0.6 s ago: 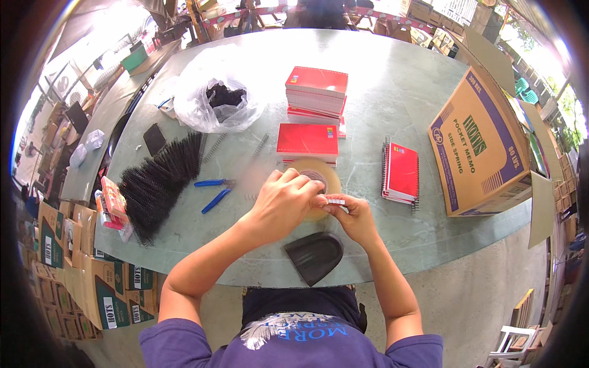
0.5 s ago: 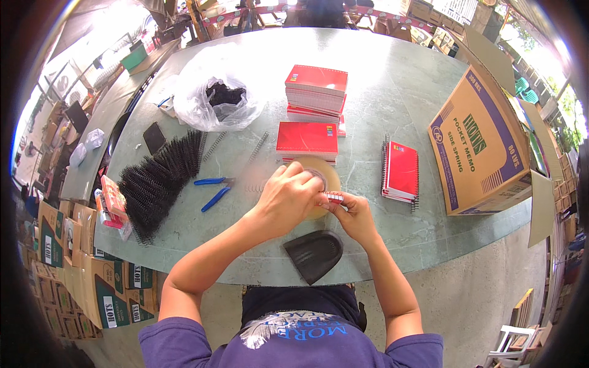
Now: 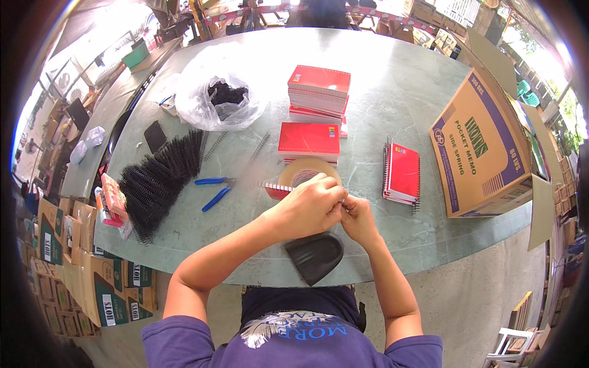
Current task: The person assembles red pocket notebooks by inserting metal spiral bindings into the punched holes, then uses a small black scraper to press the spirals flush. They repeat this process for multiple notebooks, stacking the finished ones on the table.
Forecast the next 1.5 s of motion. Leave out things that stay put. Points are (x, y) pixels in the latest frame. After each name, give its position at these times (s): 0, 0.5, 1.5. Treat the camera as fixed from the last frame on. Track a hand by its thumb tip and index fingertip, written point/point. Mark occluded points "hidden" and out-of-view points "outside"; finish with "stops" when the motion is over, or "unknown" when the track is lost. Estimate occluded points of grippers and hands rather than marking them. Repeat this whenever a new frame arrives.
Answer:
red pocket notebook: (287, 193) (288, 192) (406, 168)
black metal spiral coil: (287, 189) (288, 184) (388, 146)
left hand: (339, 209)/(338, 201) (340, 205)/(345, 190) (265, 146)/(259, 143)
right hand: (333, 208)/(327, 196) (340, 205)/(335, 192) (351, 159)/(353, 149)

